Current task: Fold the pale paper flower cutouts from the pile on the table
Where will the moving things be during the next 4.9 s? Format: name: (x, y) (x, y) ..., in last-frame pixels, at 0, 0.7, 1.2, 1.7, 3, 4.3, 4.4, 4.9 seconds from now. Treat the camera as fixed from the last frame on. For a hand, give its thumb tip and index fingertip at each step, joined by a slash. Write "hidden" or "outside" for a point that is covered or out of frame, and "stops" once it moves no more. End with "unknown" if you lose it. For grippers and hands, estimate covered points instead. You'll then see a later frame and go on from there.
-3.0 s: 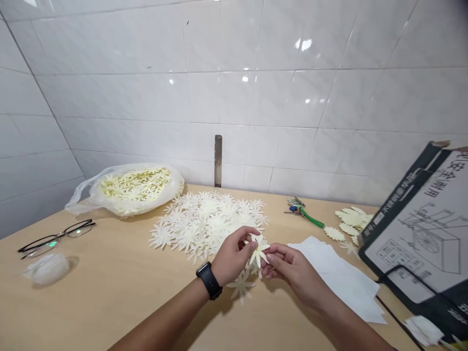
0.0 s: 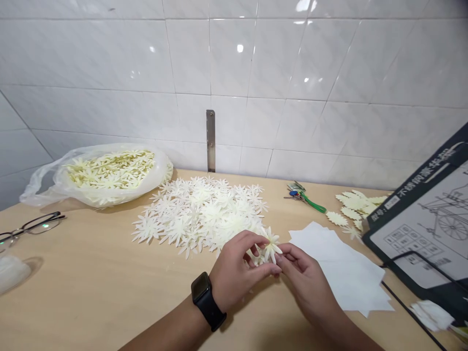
pale paper flower cutout stack: (271, 246) (271, 243) (270, 255) (281, 240) (270, 252) (267, 252) (266, 251) (272, 242)
left hand: (279, 271)/(272, 249) (262, 248)/(275, 249) (266, 255)/(271, 260) (244, 227)/(242, 232) (275, 259)/(270, 252) (266, 250)/(269, 259) (266, 250)/(270, 259) (243, 228)/(239, 234)
right hand: (274, 254)/(273, 263) (277, 252)/(273, 258) (267, 263)/(266, 257) (287, 243)/(282, 254) (272, 254)/(266, 256) (271, 257)/(265, 258) (272, 256)/(265, 256) (282, 247)/(273, 247)

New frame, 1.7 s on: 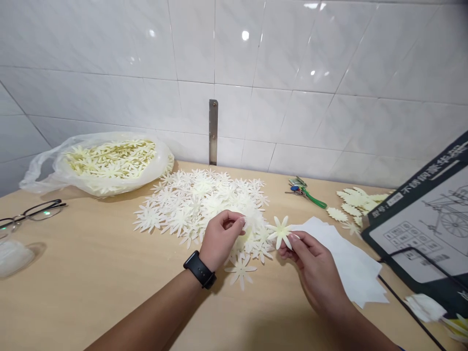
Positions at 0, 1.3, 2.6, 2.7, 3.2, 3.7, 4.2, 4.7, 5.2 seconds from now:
pale paper flower cutout stack: (282, 232) (271, 243) (267, 243) (267, 242) (272, 233) (271, 235) (274, 233) (271, 237) (269, 239)
left hand: (246, 218)/(244, 223) (276, 250)/(271, 243) (267, 241)/(270, 250) (267, 241)/(270, 250) (245, 219)/(241, 225) (246, 223)/(250, 220) (257, 228)/(256, 234) (261, 237)/(265, 238) (266, 240)/(272, 243)
right hand: (288, 235)/(282, 245) (273, 245)/(266, 247) (271, 248)/(266, 248) (272, 247)/(266, 247) (282, 239)/(274, 239) (279, 240)/(273, 240) (282, 239)/(275, 240) (278, 241)/(273, 244) (274, 245)/(270, 250)

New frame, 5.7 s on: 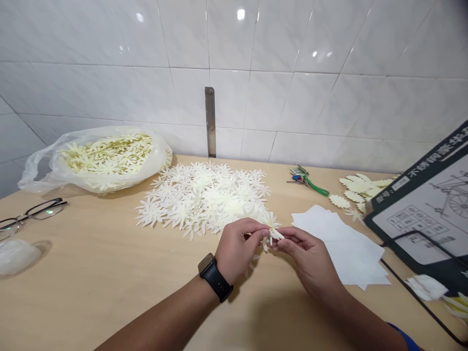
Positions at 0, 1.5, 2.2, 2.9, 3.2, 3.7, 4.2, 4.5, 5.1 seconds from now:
left hand: (267, 231)/(276, 235) (272, 239)/(283, 244) (270, 239)/(270, 244) (239, 203)/(233, 198) (239, 207)/(242, 202) (269, 235)/(277, 237) (266, 230)/(268, 234) (247, 211)/(244, 215) (260, 223)/(266, 224)
right hand: (276, 239)/(274, 234) (276, 234)/(273, 239) (272, 241)/(271, 241) (277, 233)/(274, 240) (277, 234)/(274, 241) (275, 236)/(272, 247) (274, 237)/(273, 250) (274, 235)/(270, 250) (274, 235)/(274, 251)

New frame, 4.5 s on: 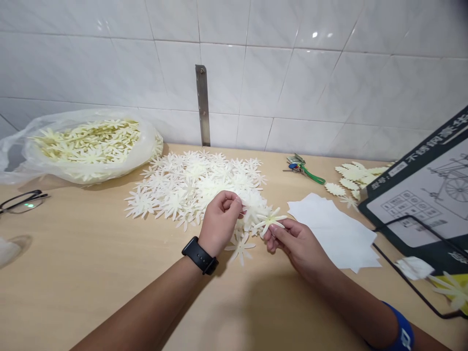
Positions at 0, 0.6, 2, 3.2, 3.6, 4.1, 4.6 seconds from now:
pale paper flower cutout stack: (270, 220) (269, 218) (271, 215) (268, 221) (266, 234) (274, 213) (268, 218)
left hand: (242, 200)/(239, 204) (255, 212)/(262, 212) (236, 196)/(240, 195) (265, 221)/(267, 226) (275, 240)/(265, 239) (231, 194)/(224, 180) (264, 215)/(265, 221)
right hand: (270, 224)/(266, 238) (270, 223)/(270, 239) (272, 220)/(271, 238) (270, 224)/(270, 239) (270, 234)/(269, 247) (281, 217)/(278, 229) (275, 220)/(274, 236)

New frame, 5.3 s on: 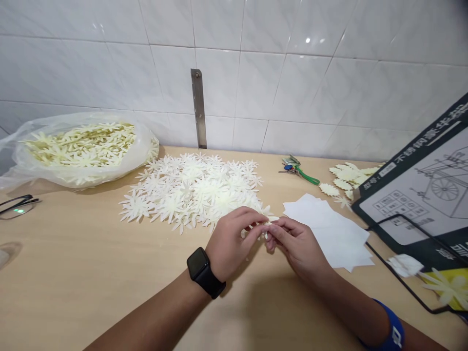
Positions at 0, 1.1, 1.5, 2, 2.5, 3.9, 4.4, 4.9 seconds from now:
pale paper flower cutout stack: (267, 226) (264, 218) (269, 227) (270, 230) (266, 227) (259, 218) (260, 224) (266, 227)
left hand: (263, 224)/(270, 224) (252, 216)/(260, 215) (263, 226)/(274, 228) (266, 227)/(271, 230) (267, 221)/(265, 226) (260, 219)/(256, 213) (255, 219)/(256, 221) (266, 225)/(268, 226)

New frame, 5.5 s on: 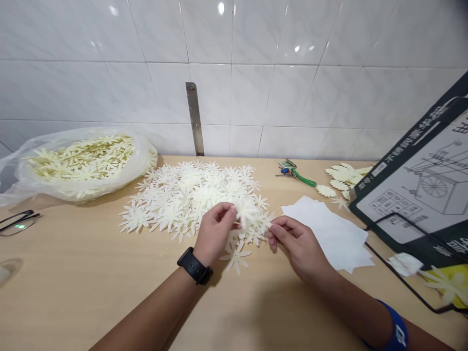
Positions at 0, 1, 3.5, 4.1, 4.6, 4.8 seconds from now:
pale paper flower cutout stack: hidden hidden (180, 212) (269, 227) (267, 234) (264, 234)
left hand: (239, 208)/(238, 213) (262, 228)/(244, 234) (172, 204)/(176, 207) (258, 225)/(259, 221) (261, 233)/(271, 228) (259, 233)/(263, 233)
right hand: (272, 224)/(271, 234) (263, 234)/(263, 232) (266, 239)/(264, 219) (268, 231)/(269, 239) (265, 237)/(259, 241) (263, 238)/(258, 243)

